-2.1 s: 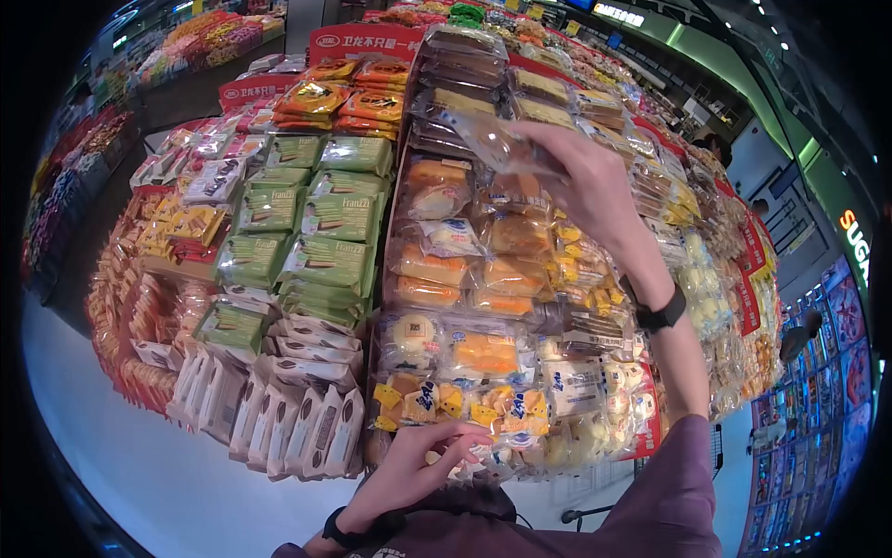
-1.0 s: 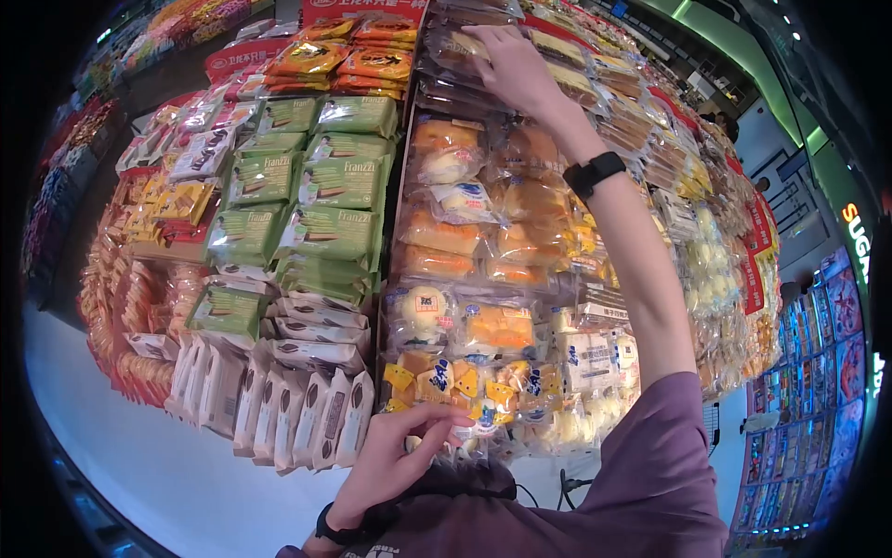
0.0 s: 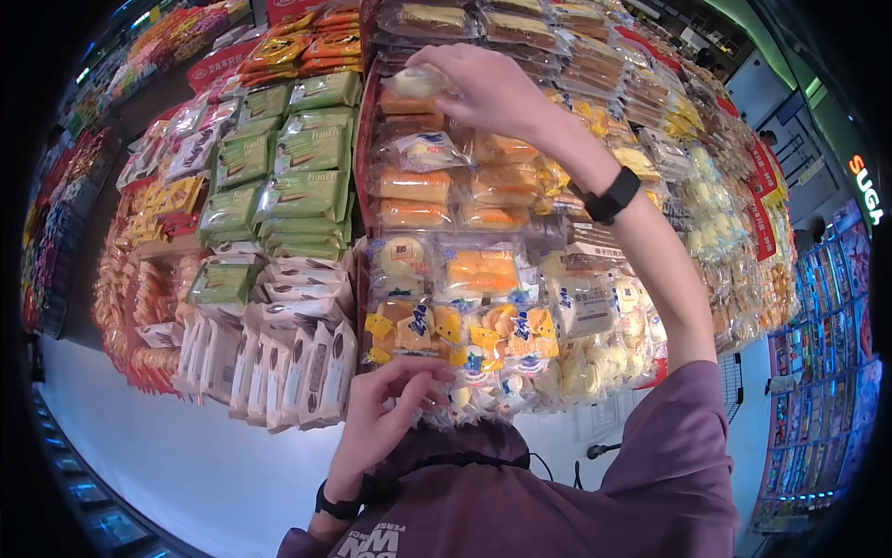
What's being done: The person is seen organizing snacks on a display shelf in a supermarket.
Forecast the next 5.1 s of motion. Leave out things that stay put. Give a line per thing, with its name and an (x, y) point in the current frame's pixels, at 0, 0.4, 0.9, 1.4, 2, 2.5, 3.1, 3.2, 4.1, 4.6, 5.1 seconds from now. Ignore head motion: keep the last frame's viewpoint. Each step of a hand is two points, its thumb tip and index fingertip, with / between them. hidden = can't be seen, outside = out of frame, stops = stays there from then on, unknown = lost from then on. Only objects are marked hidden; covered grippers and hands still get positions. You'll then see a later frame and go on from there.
wrapped round steamed cake: (417, 84) (479, 290) (441, 322) (499, 325) (493, 351) (554, 378) (620, 325) (627, 331) (654, 344) (668, 349) (662, 344)
left hand: (425, 376)/(440, 365) (422, 330)/(429, 307) (449, 336)/(420, 306) (463, 344)/(442, 303) (445, 316)/(451, 317) (548, 366)/(555, 359) (618, 341)/(603, 309) (625, 345)/(614, 313) (650, 332)/(645, 329) (658, 359)/(667, 336) (662, 342)/(652, 312)
right hand: (443, 94)/(421, 62) (511, 298)/(495, 247) (483, 350)/(503, 303) (499, 317)/(480, 311) (536, 304)/(484, 308) (535, 407)/(533, 347) (644, 334)/(640, 316) (647, 336)/(643, 317) (663, 343)/(658, 322) (671, 362)/(680, 334) (695, 327)/(698, 298)

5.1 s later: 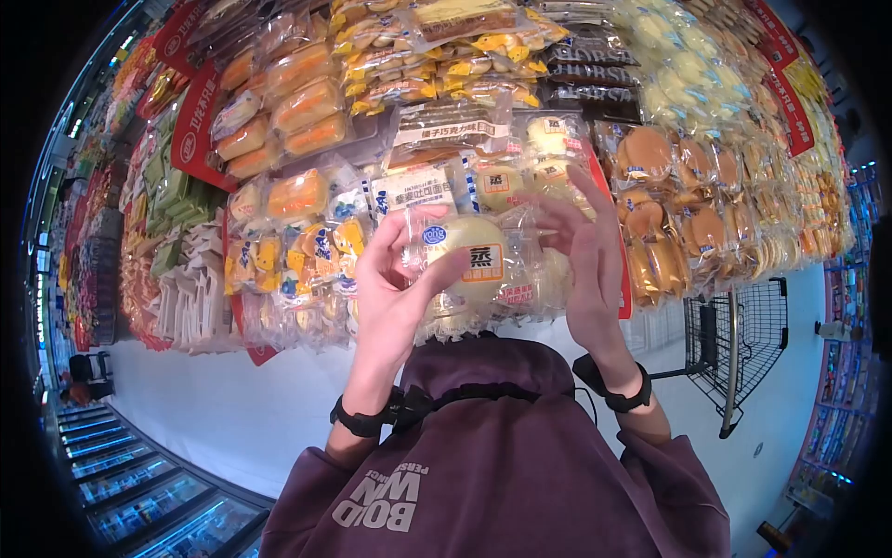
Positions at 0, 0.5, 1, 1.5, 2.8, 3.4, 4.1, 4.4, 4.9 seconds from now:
wrapped round steamed cake: (470, 259) (487, 248) (474, 258) (474, 266) (505, 259) (502, 252) hidden hidden hidden
white and blue quinoa toast packet: (417, 191) (417, 191) (417, 191) (417, 191) (417, 191) (419, 198) (478, 228) (506, 223) (494, 290)
left hand: (462, 257)/(439, 206) (445, 251)/(433, 208) (479, 281)/(454, 231) (472, 292)/(458, 233) (492, 305)/(498, 264) (412, 228)/(424, 183) (466, 277)/(488, 245) (463, 270)/(440, 210) (470, 305)/(466, 276)
right hand: (555, 229)/(569, 172) (500, 281)/(513, 224) (496, 275)/(485, 245) (486, 282)/(492, 249) (511, 285)/(497, 242) (509, 285)/(498, 247) (525, 229)/(514, 213) (520, 237)/(521, 204) (517, 304)/(506, 266)

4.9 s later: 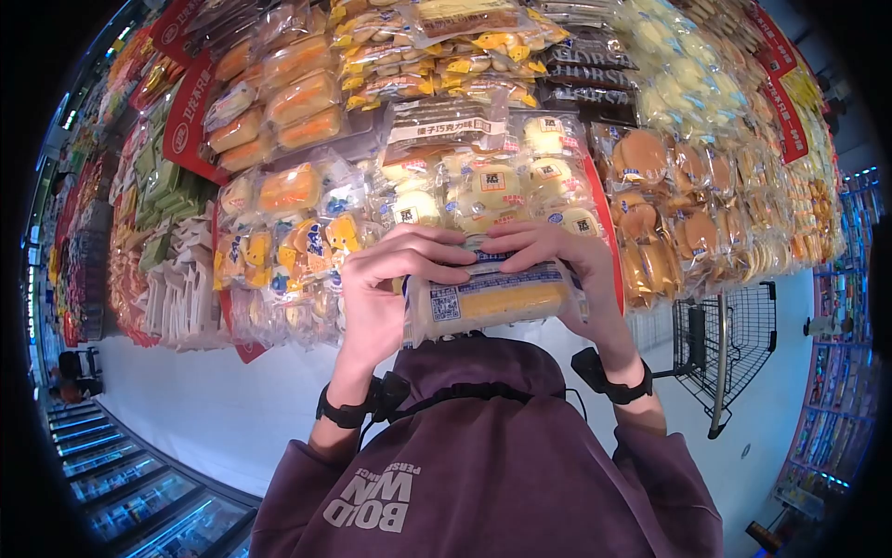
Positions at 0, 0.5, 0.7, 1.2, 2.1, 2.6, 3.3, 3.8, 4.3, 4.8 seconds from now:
white and blue quinoa toast packet: (491, 289) (481, 245) (473, 241) (475, 245) (463, 257) (441, 276) (439, 265) (457, 248) (461, 300) (456, 229)
left hand: (467, 304)/(464, 275) (462, 272)/(450, 236) (449, 258)/(439, 225) (400, 221)/(403, 193) (446, 283)/(424, 239) (447, 287)/(438, 248) (442, 281)/(417, 229) (451, 284)/(434, 256) (452, 291)/(443, 260) (451, 251)/(434, 224)
right hand: (514, 304)/(503, 265) (498, 275)/(512, 226) (528, 243)/(546, 190) (527, 259)/(503, 237) (495, 272)/(501, 235) (491, 287)/(496, 252) (498, 281)/(510, 241) (496, 274)/(517, 208) (487, 297)/(478, 259) (501, 250)/(517, 175)

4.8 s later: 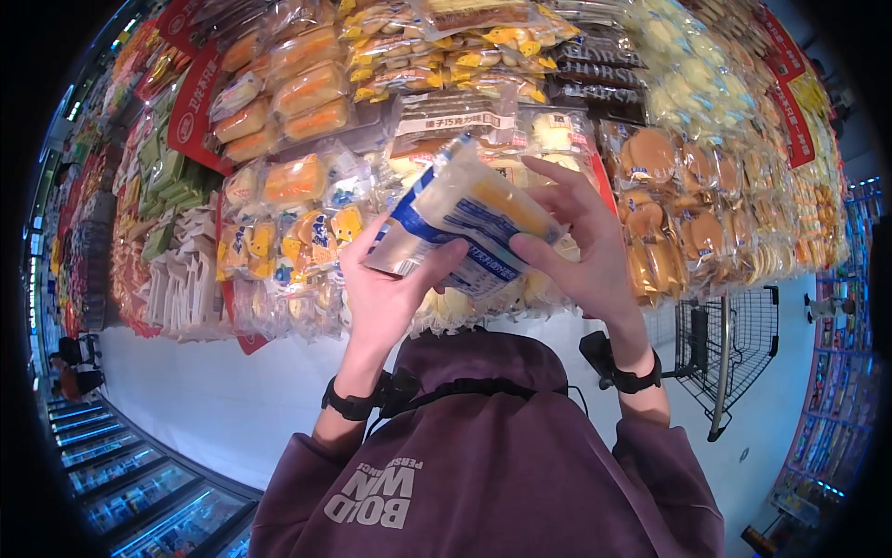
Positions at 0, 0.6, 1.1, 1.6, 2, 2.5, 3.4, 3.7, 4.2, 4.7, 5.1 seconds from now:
white and blue quinoa toast packet: (467, 220) (489, 238) (490, 215) (490, 222) (477, 247) (451, 253) (438, 13) (331, 214) (405, 210) outside outside
left hand: (459, 244)/(442, 216) (465, 256)/(479, 247) (467, 272)/(459, 249) (477, 305)/(494, 278) (453, 252)/(453, 225) (450, 257)/(444, 242) (289, 190)/(318, 180) (336, 216)/(335, 197) (374, 241)/(368, 202) (464, 196)/(465, 175) (479, 194)/(480, 170)
right hand: (509, 244)/(526, 169) (543, 195)/(543, 170) (530, 236)/(563, 159) (515, 232)/(527, 187) (505, 260)/(529, 183) (450, 308)/(414, 206) (434, 35)/outside (344, 231)/(288, 158) (415, 211)/(449, 175) outside outside

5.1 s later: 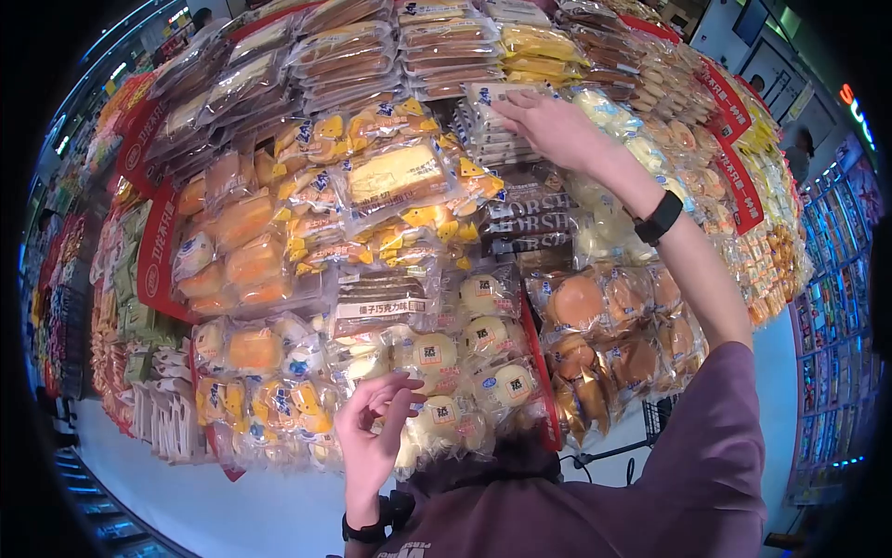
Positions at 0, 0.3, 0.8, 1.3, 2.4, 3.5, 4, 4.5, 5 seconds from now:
clear packet of thick yellow butter toast: (397, 176) (397, 176) (367, 167) (291, 397) (262, 457) (270, 451) (277, 433) (276, 446) (270, 430)
left hand: (405, 396)/(404, 375) (386, 417)/(387, 400) (316, 448)/(323, 435) (275, 425)/(285, 397) (249, 477)/(245, 458) (219, 424)/(228, 398) (267, 470)/(242, 427) (255, 479)/(214, 440) (245, 461)/(213, 422)
right hand: (504, 128)/(497, 104) (434, 201)/(421, 137) (410, 168)/(383, 144) (312, 422)/(285, 411) (290, 469)/(277, 457) (294, 461)/(274, 443) (288, 452)/(290, 424) (284, 464)/(283, 425) (301, 445)/(301, 403)

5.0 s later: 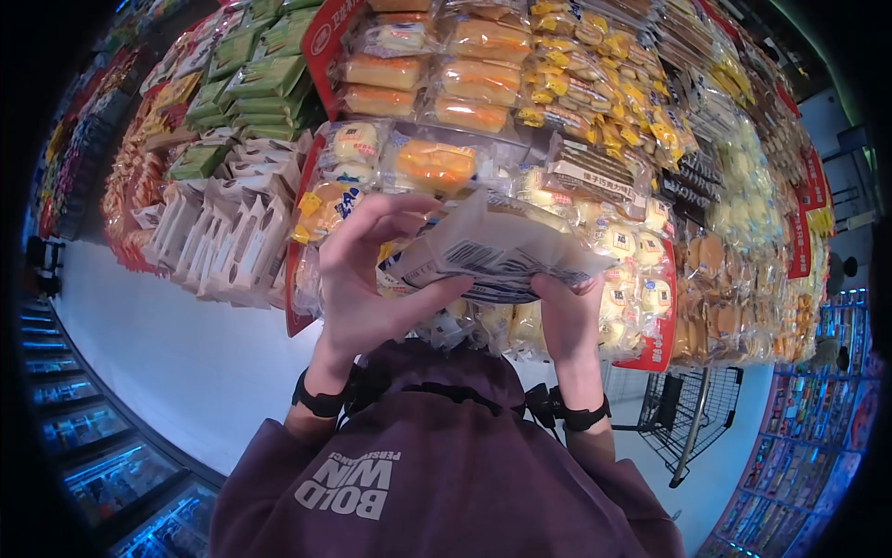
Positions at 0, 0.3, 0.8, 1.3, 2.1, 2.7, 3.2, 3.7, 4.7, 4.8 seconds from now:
clear packet of thick yellow butter toast: (499, 251) (506, 251) (488, 299) (473, 282) (502, 261) (507, 309) (588, 287) (619, 286) (535, 82) (515, 17)
left hand: (461, 283)/(429, 212) (472, 291)/(448, 242) (442, 283)/(441, 261) (427, 265)/(421, 250) (387, 223)/(382, 182) (467, 306)/(471, 271) (563, 289)/(558, 277) (612, 283)/(597, 267) (396, 248)/(414, 236) (371, 241)/(392, 233)
right hand: (523, 282)/(542, 232) (533, 278)/(564, 225) (510, 317)/(529, 262) (541, 309)/(524, 287) (529, 281)/(541, 244) (545, 346)/(548, 293) (617, 292)/(640, 234) (619, 334)/(642, 285) (594, 125)/(565, 71) (582, 57)/(548, 3)

